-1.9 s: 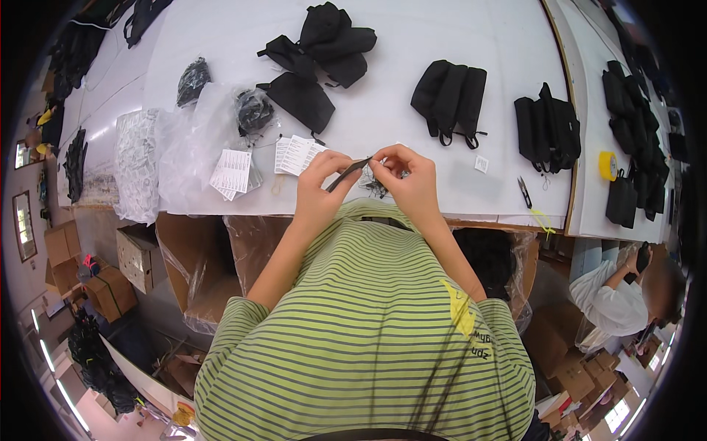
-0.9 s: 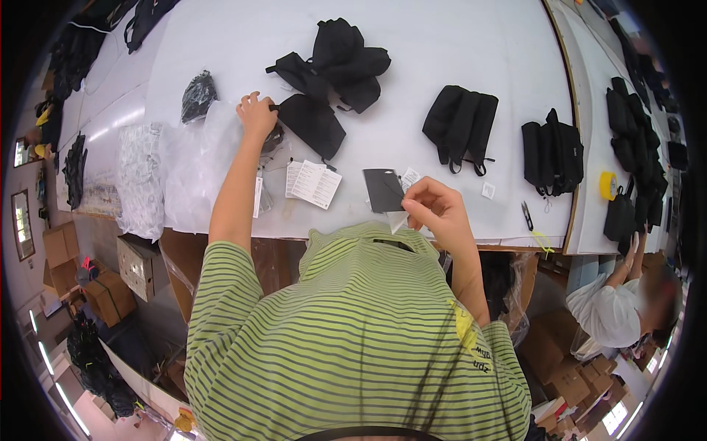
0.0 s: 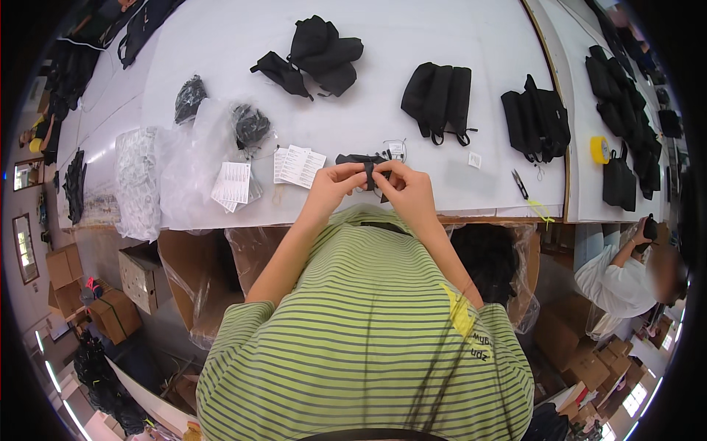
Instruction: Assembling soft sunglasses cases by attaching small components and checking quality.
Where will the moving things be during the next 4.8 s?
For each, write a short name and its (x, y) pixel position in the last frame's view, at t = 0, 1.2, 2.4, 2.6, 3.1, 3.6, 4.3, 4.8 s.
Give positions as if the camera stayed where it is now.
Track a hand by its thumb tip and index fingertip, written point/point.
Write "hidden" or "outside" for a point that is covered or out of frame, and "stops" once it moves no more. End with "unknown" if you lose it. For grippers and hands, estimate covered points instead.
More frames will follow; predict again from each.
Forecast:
black soft zippered sunglasses case: (356, 166) (368, 173) (369, 179) (370, 180) (369, 179) (369, 181) (376, 190) (385, 194)
black and white hang tags with string: (378, 185) (381, 181) (388, 163) (388, 156) (385, 163) (383, 167) (419, 160) (426, 156)
left hand: (364, 174)/(368, 167) (349, 172)/(348, 171) (376, 181)/(372, 179) (373, 182)/(370, 180) (374, 184)/(372, 181) (373, 183)/(370, 182) (370, 176)/(394, 160) (365, 197)/(368, 178)
right hand: (377, 177)/(378, 174) (410, 167)/(412, 164) (387, 172)/(387, 173) (391, 169)/(390, 171) (387, 170)/(385, 176) (388, 171)/(384, 175) (432, 138)/(423, 146) (486, 139)/(469, 150)

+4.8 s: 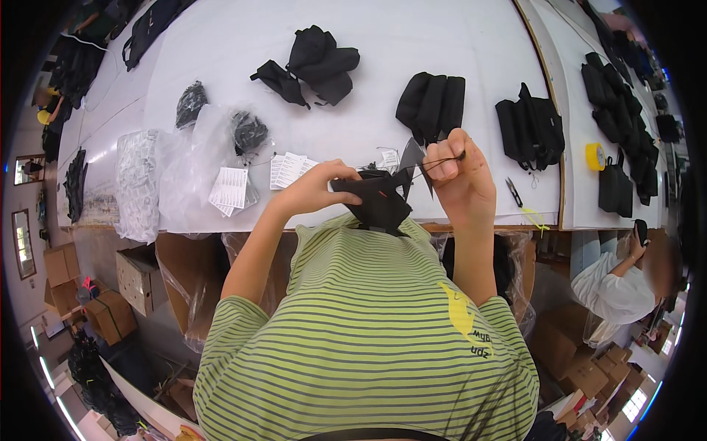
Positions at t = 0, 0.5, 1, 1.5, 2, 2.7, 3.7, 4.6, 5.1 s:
black soft zippered sunglasses case: (376, 200) (383, 203) (383, 199) (360, 186) (364, 201) (375, 228) (408, 222) (364, 175) (343, 174)
black and white hang tags with string: (412, 161) (414, 181) (416, 195) (417, 205) (478, 145) (413, 163) hidden hidden hidden
left hand: (357, 204)/(361, 185) (363, 220)/(352, 208) (367, 206)/(360, 203) (344, 186)/(339, 182) (341, 207)/(336, 196) (358, 233)/(347, 221) (380, 157)/(374, 148) (346, 174)/(323, 147) (324, 175)/(346, 161)
right hand: (471, 144)/(455, 155) (436, 152)/(416, 143) (412, 169)/(387, 169) (413, 207)/(408, 178) (485, 147)/(472, 152) (427, 153)/(430, 171) (418, 257)/(434, 254) (386, 216)/(398, 210) (366, 216)/(375, 206)

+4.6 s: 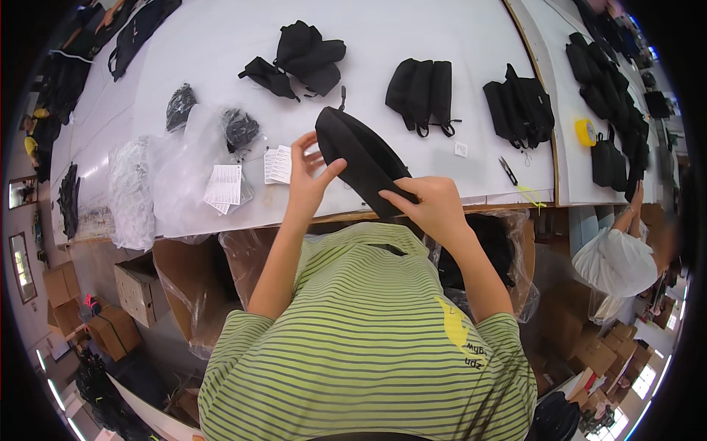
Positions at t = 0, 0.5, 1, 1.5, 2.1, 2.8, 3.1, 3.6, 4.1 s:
black soft zippered sunglasses case: (360, 158) (339, 157) (330, 155) (356, 185) (321, 173) (323, 145) (330, 158) (339, 166) (474, 83)
left hand: (342, 158)/(317, 133) (320, 160)/(341, 145) (313, 145)/(316, 135) (364, 176)/(359, 155) (316, 146)/(326, 141) (299, 131)/(312, 127) (293, 156)/(266, 121) (308, 153)/(306, 155) (287, 165)/(264, 151)
right hand: (385, 196)/(397, 190) (365, 197)/(374, 187) (402, 194)/(406, 198) (382, 122)/(384, 113) (352, 183)/(354, 177) (355, 181)/(346, 148) (372, 163)/(373, 130) (378, 169)/(379, 162) (472, 109)/(480, 99)

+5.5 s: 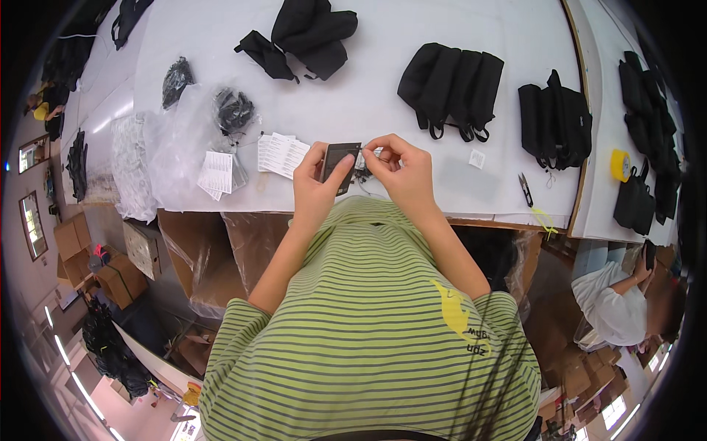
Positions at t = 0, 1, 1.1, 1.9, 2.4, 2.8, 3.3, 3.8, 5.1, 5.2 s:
black soft zippered sunglasses case: hidden hidden hidden (279, 33) (347, 102) (334, 102) (329, 106) (325, 131) (303, 150) (303, 150)
black soft zippered sunglasses case: hidden hidden hidden outside (289, 135) stops
black and white hang tags with string: (340, 165) (311, 166) (310, 157) (346, 148) (376, 192) (406, 165) (427, 140) (344, 182) (327, 179) (325, 179)
left hand: (350, 161)/(345, 158) (307, 133)/(308, 134) (308, 120)/(309, 122) (259, 54)/(261, 45) (322, 97)/(316, 80) (387, 111)/(391, 101) (378, 122)/(382, 106) (334, 174)/(331, 168) (322, 193)/(320, 189) (321, 193)/(319, 190)
right hand: (366, 156)/(370, 153) (316, 142)/(319, 144) (318, 136)/(320, 140) (362, 142)/(364, 145) (393, 189)/(394, 188) (424, 175)/(423, 173) (438, 153)/(439, 152) (349, 174)/(352, 170) (334, 178)/(333, 167) (332, 179)/(333, 167)

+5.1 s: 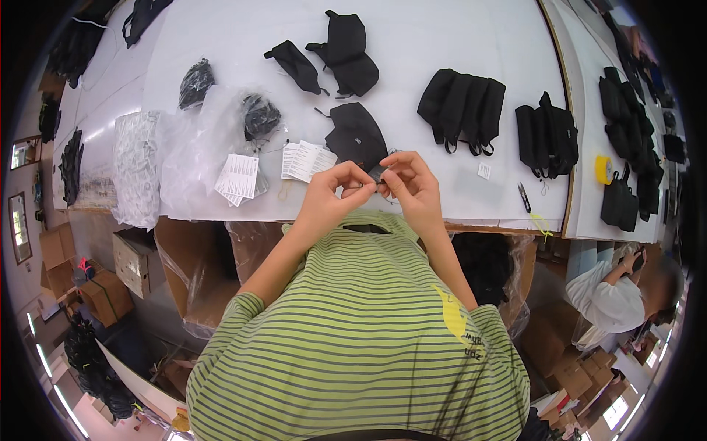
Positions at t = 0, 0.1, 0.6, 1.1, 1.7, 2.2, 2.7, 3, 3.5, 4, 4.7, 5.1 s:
black soft zippered sunglasses case: (356, 148) (355, 148) (354, 149) (351, 160) (383, 184) (381, 193) (370, 177) (362, 189) (339, 205) (360, 225) (358, 227) (410, 193)
black and white hang tags with string: (377, 176) (375, 177) (376, 180) (384, 199) hidden hidden (393, 209) (385, 216) (459, 188) (423, 131) (399, 141) (404, 169)
left hand: (371, 189)/(368, 186) (370, 189)/(367, 188) (371, 189)/(367, 188) (375, 214)/(370, 212) (364, 186)/(369, 164) (361, 202)/(372, 189) (353, 190)/(342, 178) (352, 193)/(340, 186) (331, 213)/(318, 204) (355, 228)/(343, 213) (355, 234)/(344, 221) (399, 200)/(401, 186)
right hand: (385, 175)/(384, 165) (383, 176)/(383, 165) (379, 178)/(380, 169) (362, 171)/(365, 163) (386, 160)/(383, 152) (391, 183)/(384, 172) (402, 202)/(403, 169) (378, 200)/(387, 169) (454, 195)/(456, 178) (429, 128)/(423, 144) (403, 143)/(401, 157) (420, 191)/(430, 192)

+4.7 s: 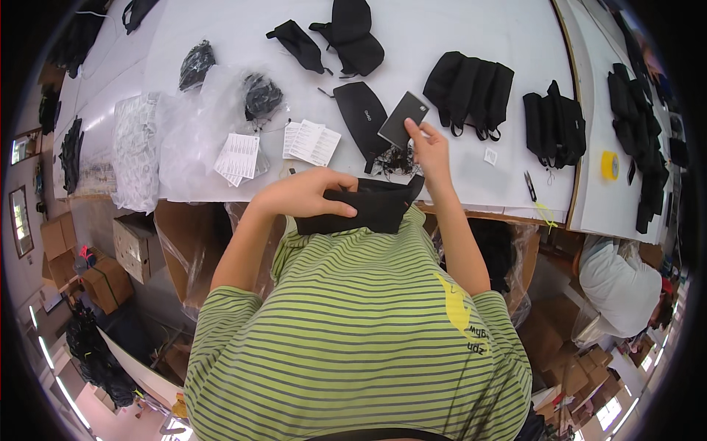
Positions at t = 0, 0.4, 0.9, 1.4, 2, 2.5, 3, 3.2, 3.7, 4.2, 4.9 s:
black soft zippered sunglasses case: (359, 207) (414, 173) (438, 219) (480, 214) (415, 122) (382, 107) (427, 160) (426, 158) (388, 130) (422, 181) (534, 98)
black and white hang tags with string: (403, 120) (409, 148) hidden hidden hidden hidden hidden hidden hidden hidden hidden
small white desiccant packet: (490, 157) (490, 157) (490, 157) (503, 187) hidden hidden hidden hidden hidden hidden hidden
left hand: (356, 214)/(345, 201) (402, 179)/(405, 165) (478, 163)/(480, 155) (499, 173)/(499, 167) (414, 121)/(404, 108) (383, 109)/(369, 93) (429, 158)/(424, 139) (425, 147)/(423, 136) (369, 114)/(378, 109) (388, 169)/(371, 122) (354, 158)/(351, 152)
right hand: (408, 122)/(405, 136) (424, 171)/(434, 173) (451, 250)/(460, 249) (481, 236)/(488, 233) (460, 162)/(457, 154) (450, 151)/(450, 143) (468, 128)/(474, 117) (463, 149)/(469, 139) (443, 188)/(449, 160) (460, 184)/(457, 163) (523, 121)/(532, 107)

